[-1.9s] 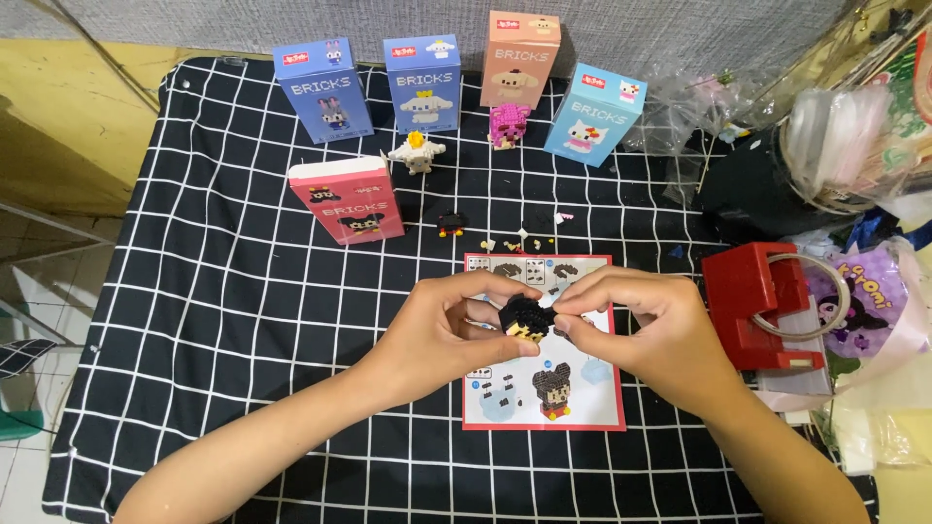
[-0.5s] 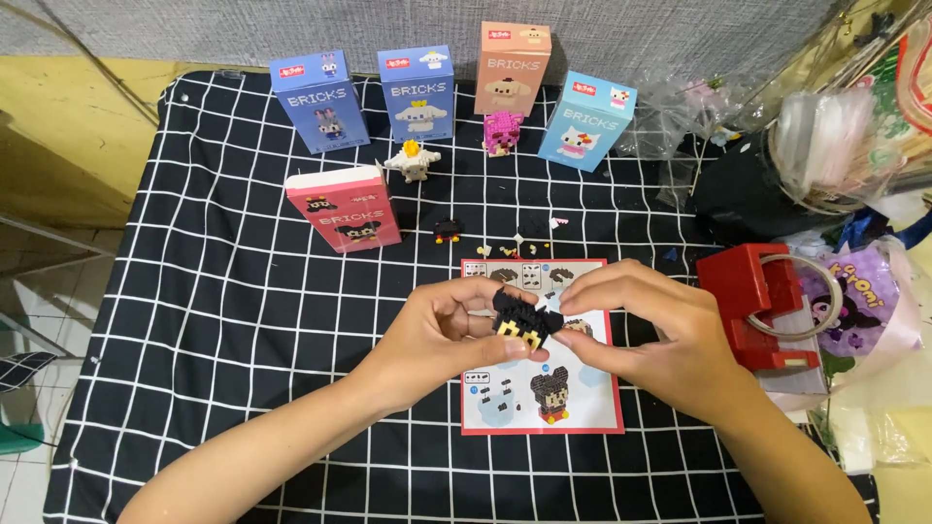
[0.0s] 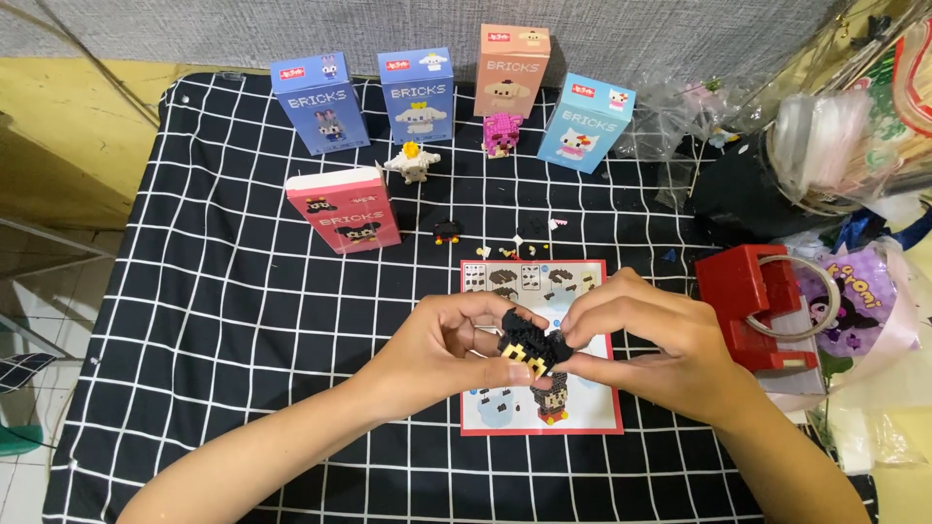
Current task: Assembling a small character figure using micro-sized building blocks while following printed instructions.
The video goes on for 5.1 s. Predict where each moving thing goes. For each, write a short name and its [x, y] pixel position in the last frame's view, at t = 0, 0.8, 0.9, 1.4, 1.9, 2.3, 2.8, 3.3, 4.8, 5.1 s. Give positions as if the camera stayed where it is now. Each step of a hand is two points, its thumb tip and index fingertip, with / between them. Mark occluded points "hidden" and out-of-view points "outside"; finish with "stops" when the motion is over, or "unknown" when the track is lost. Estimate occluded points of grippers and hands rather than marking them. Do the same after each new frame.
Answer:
black and tan brick figure head: [532, 345] [530, 357] [532, 359] [533, 366] [530, 358] [531, 359] [532, 365] [529, 369] [512, 327] [466, 271]
left hand: [528, 377]/[544, 333] [525, 390]/[552, 338] [525, 395]/[550, 343] [527, 403]/[552, 356] [527, 394]/[552, 341] [526, 400]/[548, 340] [530, 406]/[550, 347] [522, 409]/[549, 354] [512, 367]/[527, 312] [476, 304]/[484, 242]
right hand: [556, 368]/[572, 346] [557, 388]/[571, 362] [559, 387]/[569, 359] [561, 401]/[568, 371] [562, 385]/[567, 357] [567, 384]/[591, 368] [565, 389]/[591, 363] [566, 397]/[590, 373] [547, 357]/[569, 304] [510, 327]/[507, 330]

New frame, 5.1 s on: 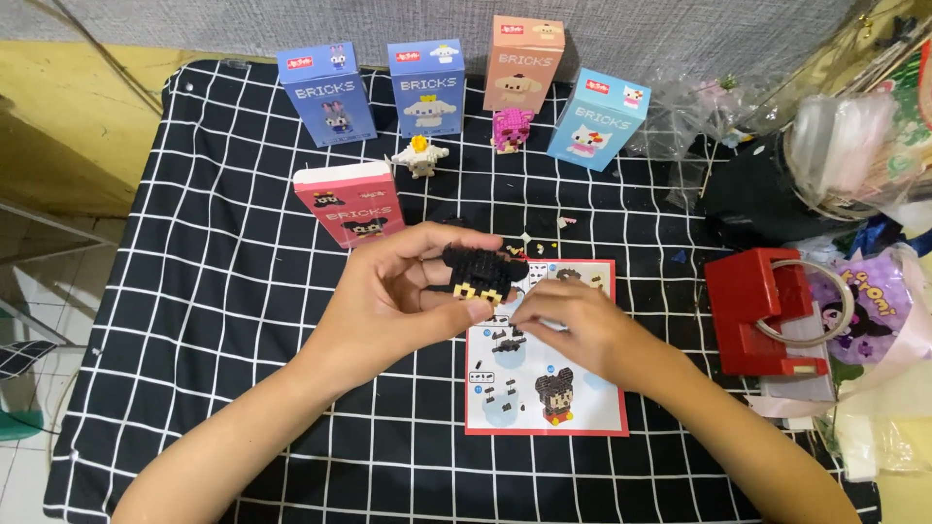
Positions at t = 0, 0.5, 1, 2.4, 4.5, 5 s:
black and tan brick figure head: [481, 274] [475, 265] [473, 262] [505, 305] [521, 253] [526, 257]
left hand: [490, 309]/[499, 245] [486, 296]/[491, 238] [478, 285]/[487, 235] [511, 331]/[525, 270] [532, 277]/[539, 240] [535, 281]/[542, 243]
right hand: [519, 329]/[516, 332] [522, 386]/[518, 394] [534, 317]/[523, 309] [582, 294]/[578, 285] unknown

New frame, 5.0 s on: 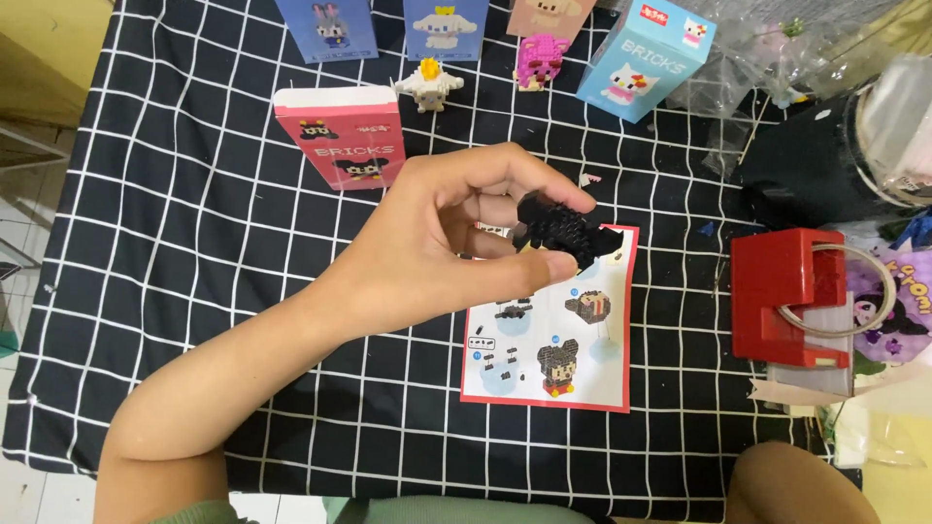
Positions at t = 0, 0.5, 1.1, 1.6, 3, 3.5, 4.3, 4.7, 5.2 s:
black and tan brick figure head: [562, 233] [555, 236] [549, 243] [550, 240] [553, 258] [550, 238] [532, 234] [531, 232] [527, 224]
left hand: [571, 265]/[585, 216] [566, 267]/[578, 221] [557, 273]/[575, 225] [557, 271]/[573, 221] [565, 292]/[580, 225] [580, 271]/[596, 201] [541, 270]/[552, 219] [527, 262]/[549, 209] [519, 253]/[542, 205]

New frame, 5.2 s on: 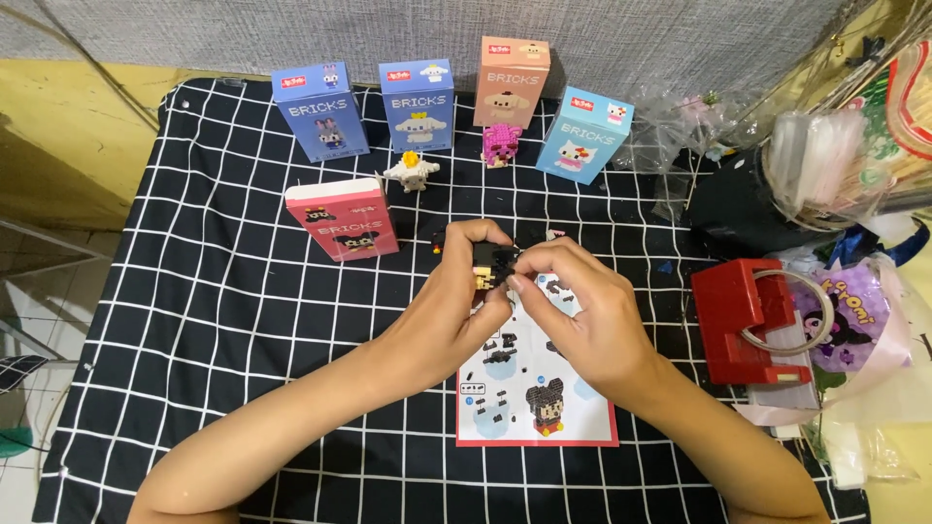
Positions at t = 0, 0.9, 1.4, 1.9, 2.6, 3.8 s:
black and tan brick figure head: [492, 266] [489, 251] [486, 232] [498, 243] [529, 281] [533, 295]
left hand: [489, 290]/[503, 250] [473, 267]/[499, 234] [491, 252]/[490, 214] [500, 268]/[503, 217] [530, 319]/[542, 228] [533, 338]/[543, 267]
right hand: [519, 277]/[512, 278] [549, 333]/[548, 342] [509, 333]/[526, 349] [511, 334]/[525, 343] [571, 297]/[570, 295] [562, 308]/[565, 313]

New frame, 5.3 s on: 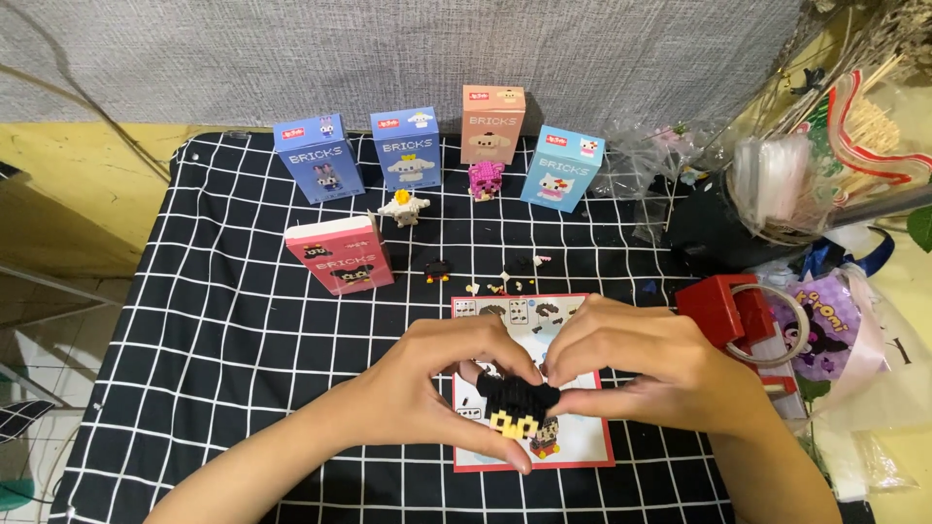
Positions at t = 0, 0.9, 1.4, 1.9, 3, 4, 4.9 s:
black and tan brick figure head: [515, 403] [519, 406] [521, 397] [521, 398] [490, 300] [467, 265] [523, 329]
left hand: [520, 471]/[533, 387] [522, 464]/[532, 391] [525, 455]/[529, 377] [526, 456]/[528, 380] [503, 339]/[491, 281] [478, 294]/[462, 229] [516, 368]/[529, 301]
right hand: [548, 416]/[558, 387] [557, 414]/[566, 392] [552, 411]/[564, 384] [552, 411]/[562, 385] [622, 341]/[659, 354] [508, 367]/[518, 378] [555, 314]/[563, 295]

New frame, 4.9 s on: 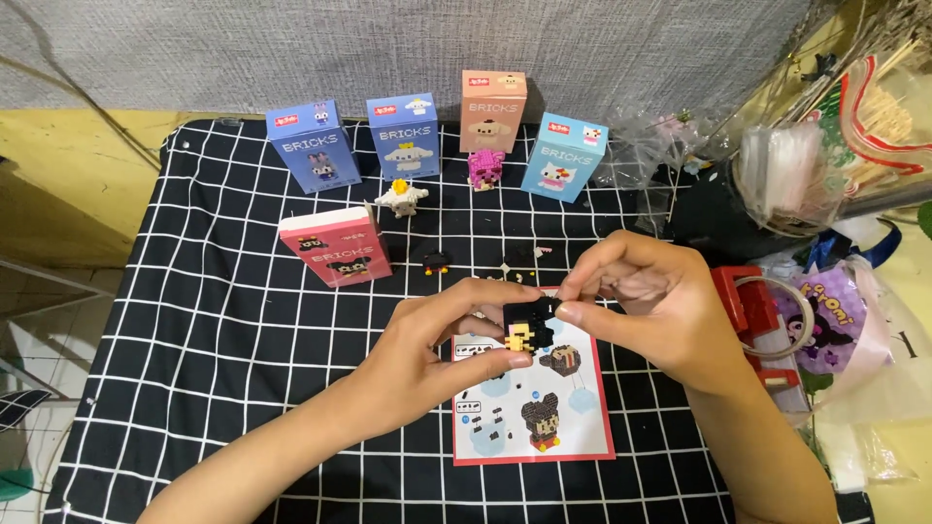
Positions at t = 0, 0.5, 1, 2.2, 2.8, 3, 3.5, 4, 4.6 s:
black and tan brick figure head: [529, 325] [527, 328] [527, 334] [536, 334] [533, 337] [532, 337] [514, 291] [526, 302] [533, 288]
left hand: [522, 365]/[535, 296] [522, 369]/[533, 301] [521, 381]/[532, 313] [526, 372]/[540, 305] [528, 379]/[544, 317] [526, 380]/[543, 317] [516, 328]/[503, 273] [530, 348]/[524, 274] [519, 313]/[529, 254]
right hand: [562, 309]/[570, 290] [559, 313]/[564, 269] [558, 320]/[566, 272] [566, 321]/[572, 265] [565, 322]/[601, 295] [564, 325]/[597, 302] [552, 306]/[566, 261] [556, 300]/[555, 267] [574, 296]/[573, 267]

